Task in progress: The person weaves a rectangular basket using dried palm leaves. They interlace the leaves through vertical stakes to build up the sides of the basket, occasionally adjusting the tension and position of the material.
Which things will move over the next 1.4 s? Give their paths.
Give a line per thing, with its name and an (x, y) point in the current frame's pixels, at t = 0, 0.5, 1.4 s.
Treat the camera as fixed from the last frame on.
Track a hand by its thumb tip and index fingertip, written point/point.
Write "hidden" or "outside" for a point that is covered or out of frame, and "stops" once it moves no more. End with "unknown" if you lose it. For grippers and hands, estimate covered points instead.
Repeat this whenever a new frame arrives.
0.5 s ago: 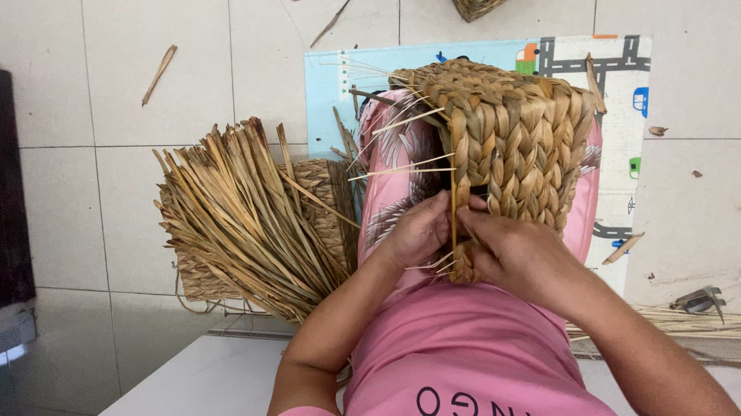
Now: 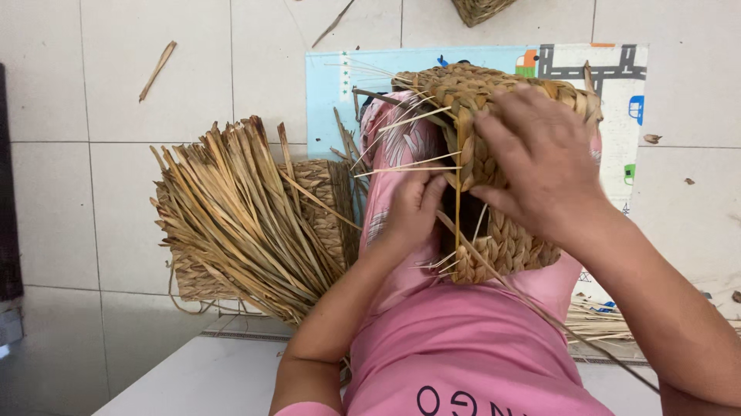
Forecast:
long dried palm leaf strand: (521, 297) (463, 244) (345, 134)
left hand: (442, 182)/(445, 174) (408, 157)/(407, 148) (321, 169)/(324, 169)
right hand: (479, 190)/(484, 121) (462, 201)/(465, 127) (456, 194)/(463, 135)

